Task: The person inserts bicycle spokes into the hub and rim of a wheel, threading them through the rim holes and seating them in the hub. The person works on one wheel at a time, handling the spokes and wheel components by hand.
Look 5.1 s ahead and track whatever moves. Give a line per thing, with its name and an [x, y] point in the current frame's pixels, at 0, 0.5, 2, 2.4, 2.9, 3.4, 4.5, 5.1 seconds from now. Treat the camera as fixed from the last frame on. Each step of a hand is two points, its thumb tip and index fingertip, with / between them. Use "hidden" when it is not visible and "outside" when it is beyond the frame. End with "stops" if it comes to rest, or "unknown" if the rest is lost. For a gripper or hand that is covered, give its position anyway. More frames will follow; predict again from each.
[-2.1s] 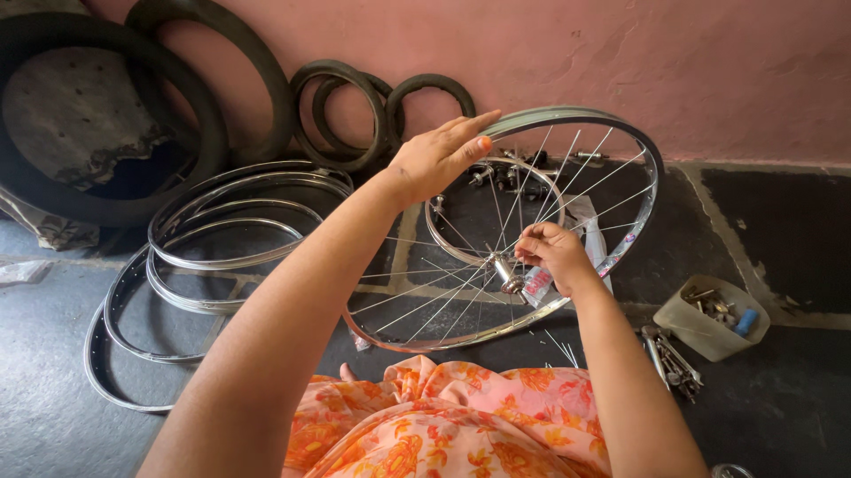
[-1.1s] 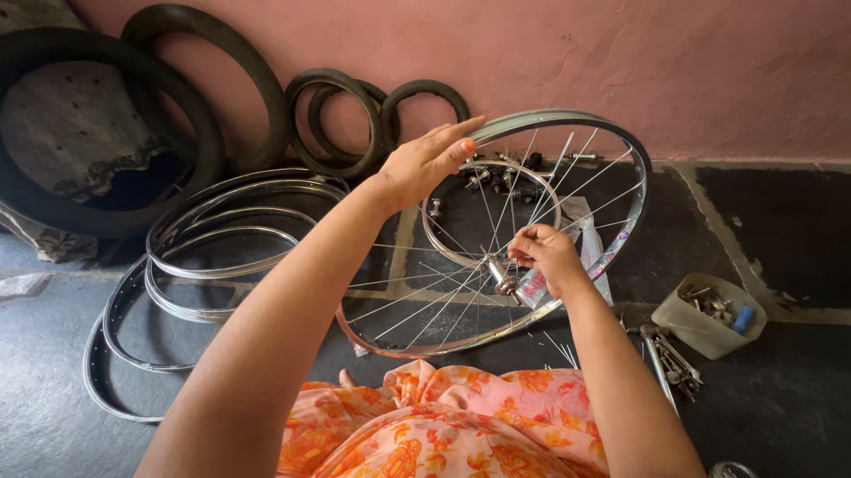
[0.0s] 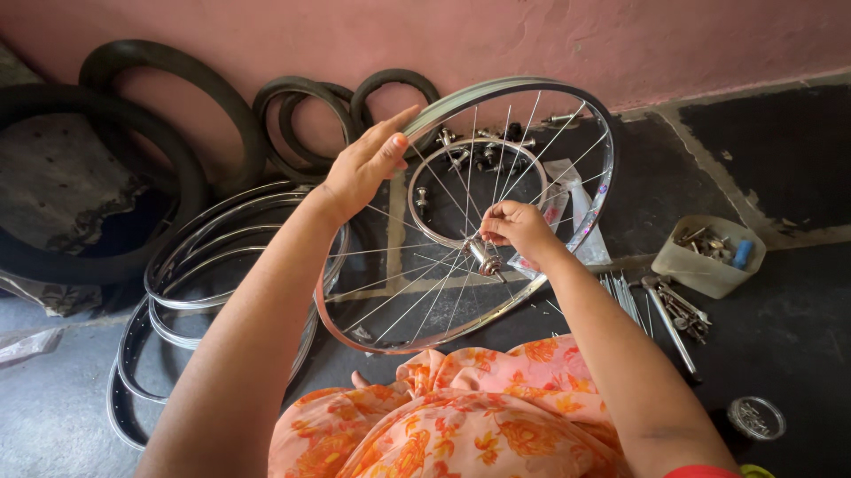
partly spoked bicycle wheel: [465, 218] [467, 219] [470, 229] [460, 229] [458, 233] [458, 240] [452, 245] [416, 256]
left hand: [403, 135]/[415, 108] [406, 135]/[417, 109] [443, 112]/[445, 154] [431, 115]/[440, 155] [426, 123]/[443, 160] [418, 144]/[444, 166] [411, 149]/[433, 181] [312, 247]/[335, 262]
right hand: [484, 220]/[483, 222] [487, 220]/[484, 222] [488, 233]/[483, 235] [489, 233]/[477, 232] [485, 230]/[478, 229] [488, 246]/[482, 247] [471, 239]/[462, 242] [571, 274]/[564, 269]

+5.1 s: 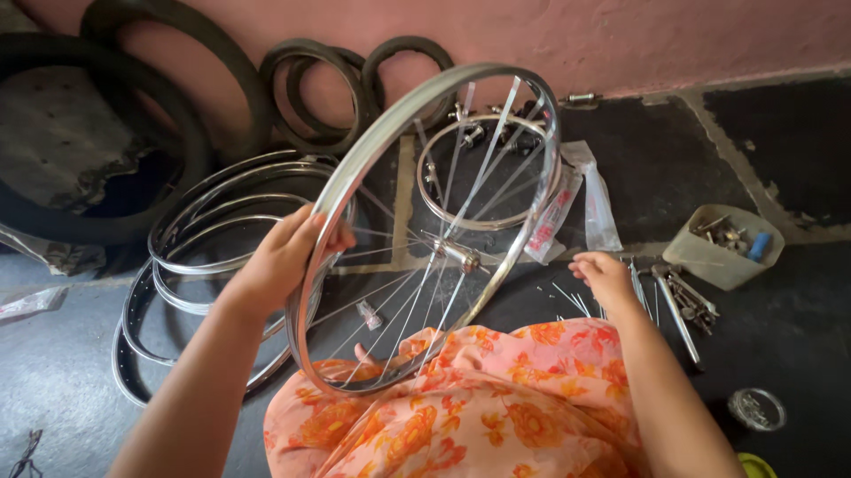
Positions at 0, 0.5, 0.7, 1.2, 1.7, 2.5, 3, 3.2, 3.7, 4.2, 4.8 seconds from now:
partly spoked bicycle wheel: [425, 231] [399, 228] [393, 221] [394, 216] [381, 217] [393, 208] [393, 212] [396, 212] [397, 215] [418, 215] [457, 230]
left hand: [321, 216]/[343, 233] [313, 273]/[334, 285] [309, 253]/[328, 266] [320, 248]/[339, 262] [302, 244]/[326, 257] [318, 250]/[344, 262] [325, 241]/[346, 256] [331, 240]/[357, 255] [346, 233]/[372, 244] [401, 196]/[419, 203] [458, 250]/[498, 241]
right hand: [578, 258]/[571, 253] [580, 283]/[569, 274] [585, 282]/[574, 277] [486, 290]/[475, 276] [486, 300]/[485, 301] [480, 306]/[472, 304] [490, 308]/[488, 308] [491, 308]/[484, 308] [488, 295]/[482, 292] [520, 325]/[515, 317] [498, 383]/[492, 374]

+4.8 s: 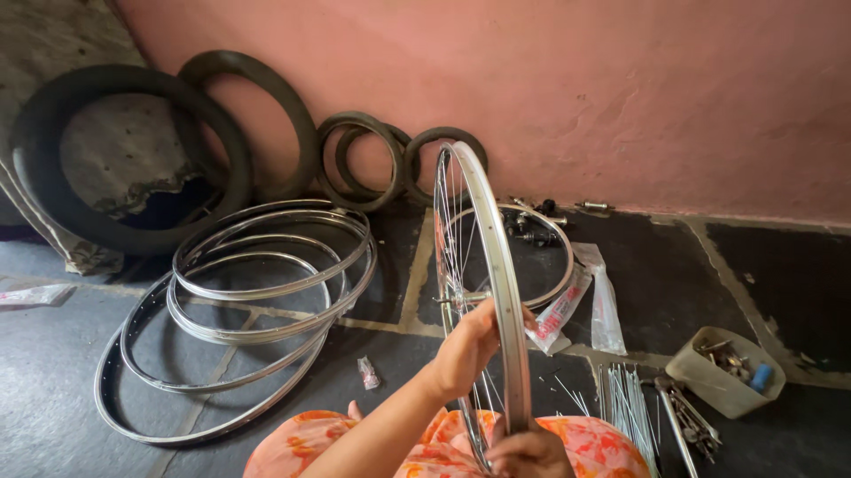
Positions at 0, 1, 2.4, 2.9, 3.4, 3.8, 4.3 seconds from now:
left hand: [487, 321]/[524, 320] [520, 318]/[527, 317] [530, 320]/[536, 322] [524, 319]/[530, 322] stops
right hand: [494, 467]/[489, 456] [528, 468]/[523, 461] [540, 333]/[535, 316] [535, 336]/[530, 314] [533, 333]/[528, 318] [533, 327]/[534, 312] [530, 332]/[527, 316]

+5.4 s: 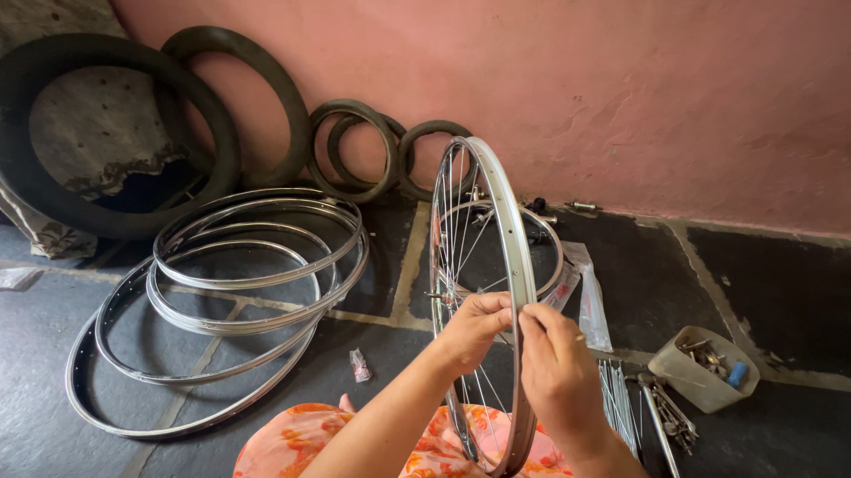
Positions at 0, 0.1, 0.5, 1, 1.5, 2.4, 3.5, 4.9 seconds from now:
partly spoked bicycle wheel: [483, 303] [481, 303] [477, 303] [478, 303] [476, 303] [476, 304] [471, 305] [413, 289]
left hand: [515, 313]/[524, 312] [511, 316]/[523, 311] [508, 322]/[514, 313] [508, 330]/[519, 322] [505, 324]/[516, 317] [505, 321]/[517, 316] [496, 334]/[508, 325] [383, 347]/[387, 300]
right hand: [525, 333]/[524, 313] [524, 345]/[519, 320] [529, 360]/[519, 325] [521, 408]/[534, 366] [513, 417]/[524, 376] [512, 416]/[523, 375] [507, 429]/[516, 389] [602, 404]/[605, 390]

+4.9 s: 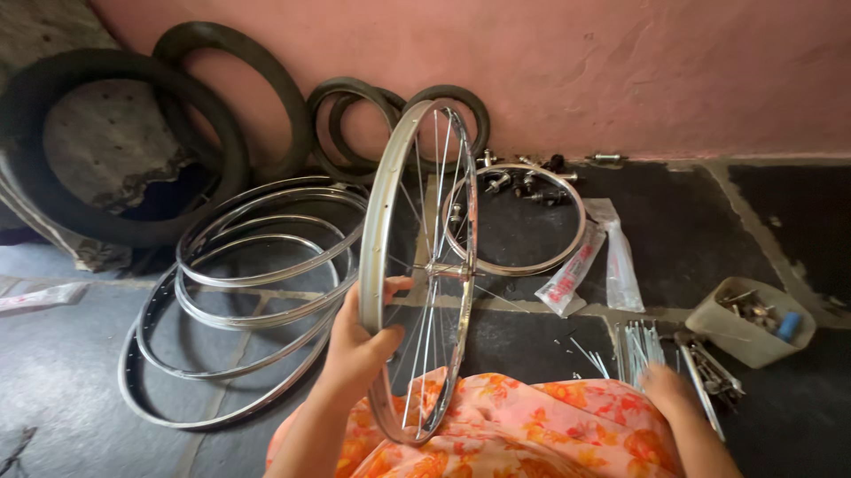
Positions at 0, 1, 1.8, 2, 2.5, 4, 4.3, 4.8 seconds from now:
partly spoked bicycle wheel: [419, 271] [400, 272] [395, 255] [393, 255] [396, 255] [417, 279] [419, 282] [398, 283]
thin steel spoke: hidden [666, 337] [538, 293] [531, 297] [518, 300] [409, 283] [386, 251] [381, 247]
left hand: [394, 333]/[393, 285] [341, 344]/[349, 289] [298, 303]/[310, 258] [291, 310]/[306, 264] [295, 314]/[308, 266] [415, 237]/[422, 240] [350, 211]/[355, 210] [349, 188]/[350, 188]
right hand: [637, 365]/[640, 351] [680, 376]/[683, 369] [548, 295]/[537, 289] [537, 297]/[524, 292] [522, 298]/[511, 293] [476, 280]/[474, 272] [472, 281]/[471, 271] [461, 283]/[456, 268]

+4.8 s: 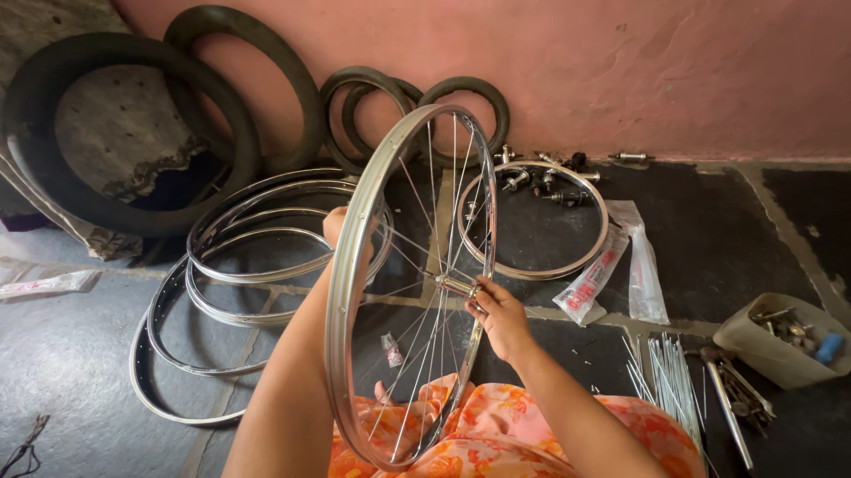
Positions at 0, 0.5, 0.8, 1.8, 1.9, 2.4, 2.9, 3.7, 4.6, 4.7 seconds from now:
partly spoked bicycle wheel: [412, 284] [409, 285] [416, 284] [421, 280] [421, 282] [444, 286] [451, 286] [459, 283] [505, 285] [503, 285]
thin steel spoke: [396, 248] [408, 217] [434, 222] hidden hidden hidden hidden hidden hidden hidden
left hand: [365, 186]/[365, 186] [394, 142]/[385, 146] [450, 151]/[418, 126] [374, 217]/[388, 191] [339, 220]/[373, 200] [420, 314]/[440, 249] [403, 346]/[435, 287] [425, 355]/[454, 308] [561, 322]/[585, 301] [557, 313]/[580, 301]
right hand: [477, 287]/[473, 271] [470, 290]/[468, 272] [470, 292]/[468, 272] [475, 268]/[469, 268] [478, 272]/[472, 269] [484, 282]/[476, 273] [580, 341]/[574, 334] [545, 317]/[544, 319] [553, 440]/[547, 432] [555, 442]/[548, 434]

